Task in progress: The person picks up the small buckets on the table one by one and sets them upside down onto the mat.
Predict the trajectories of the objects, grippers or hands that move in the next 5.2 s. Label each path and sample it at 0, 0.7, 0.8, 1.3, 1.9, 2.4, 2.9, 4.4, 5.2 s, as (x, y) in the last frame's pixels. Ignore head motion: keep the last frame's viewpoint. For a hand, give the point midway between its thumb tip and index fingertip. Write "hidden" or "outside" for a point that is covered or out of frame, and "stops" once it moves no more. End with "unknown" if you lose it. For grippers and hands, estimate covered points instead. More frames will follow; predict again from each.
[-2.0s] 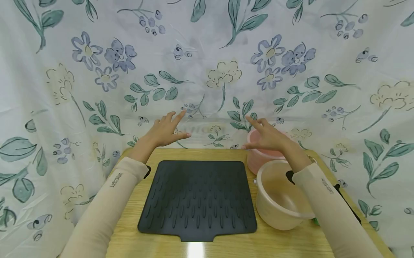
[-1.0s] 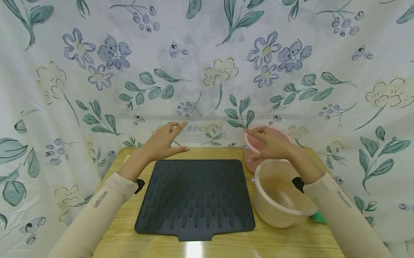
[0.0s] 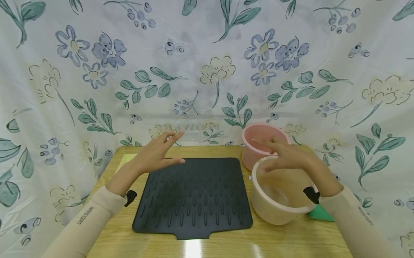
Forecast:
left hand: (179, 146) (178, 159) (178, 161) (181, 166) (180, 172) (180, 177) (182, 183) (186, 194) (186, 192)
right hand: (253, 155) (265, 166) (267, 168) (276, 171) (289, 171) (299, 174) (311, 175) (309, 180) (314, 180)

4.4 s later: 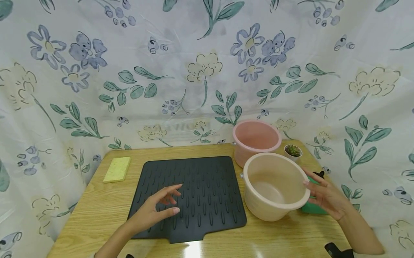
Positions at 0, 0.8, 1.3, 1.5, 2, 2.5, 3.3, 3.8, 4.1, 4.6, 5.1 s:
cream plastic bucket: (275, 186) (277, 183) (271, 181) (268, 179) (259, 174) (252, 168) (243, 163) (237, 163) (234, 165) (230, 168) (226, 172)
left hand: (175, 197) (176, 195) (179, 193) (179, 192) (179, 187) (180, 182) (183, 176) (183, 172) stops
right hand: (300, 175) (304, 176) (298, 174) (296, 173) (288, 170) (282, 166) (273, 161) (268, 161) (265, 164) (260, 168) (258, 172)

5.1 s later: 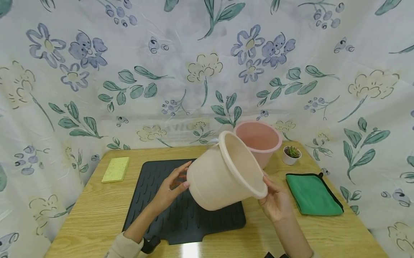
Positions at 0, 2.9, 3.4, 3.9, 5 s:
cream plastic bucket: (226, 173) (202, 180) (185, 178) (167, 177) (153, 180)
right hand: (258, 173) (235, 179) (237, 181) (237, 187) (234, 196)

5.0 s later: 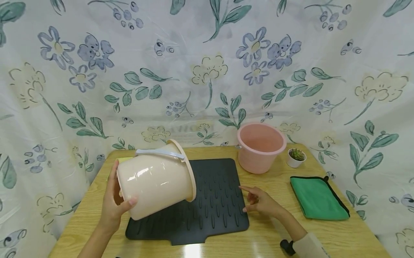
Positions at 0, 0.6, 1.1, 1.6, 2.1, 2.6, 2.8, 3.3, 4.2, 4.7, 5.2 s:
cream plastic bucket: (157, 180) (152, 182) (146, 183) (141, 186) (142, 187) (147, 186) (152, 185) (158, 184) stops
left hand: (122, 178) (124, 185) (120, 184) (120, 185) (126, 182) (137, 175) (144, 171) (157, 165) (166, 160) (166, 158) (162, 155)

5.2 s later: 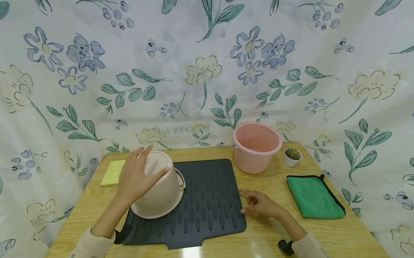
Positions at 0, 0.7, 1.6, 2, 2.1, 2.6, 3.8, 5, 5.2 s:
left hand: (156, 157) (161, 178) (174, 201) (176, 203) (175, 204) (175, 204) (176, 206) (172, 209) (171, 210)
right hand: (236, 200) (240, 196) (249, 181) (253, 175) (254, 174) (265, 168) (279, 146) (278, 141) (276, 142)

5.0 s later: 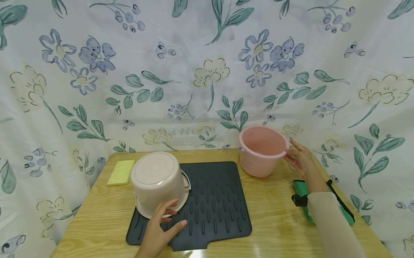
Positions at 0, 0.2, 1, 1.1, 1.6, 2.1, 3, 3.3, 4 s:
pink plastic bucket: (263, 151) (263, 151) (263, 152) (264, 153) (264, 154) (260, 155) (254, 161) (250, 165) (244, 169)
left hand: (178, 210) (178, 211) (181, 207) (181, 206) (183, 202) (186, 199) (190, 196) (193, 195) (195, 193)
right hand: (285, 145) (284, 145) (283, 146) (284, 147) (285, 149) (284, 153) (280, 162) (278, 166) (274, 170)

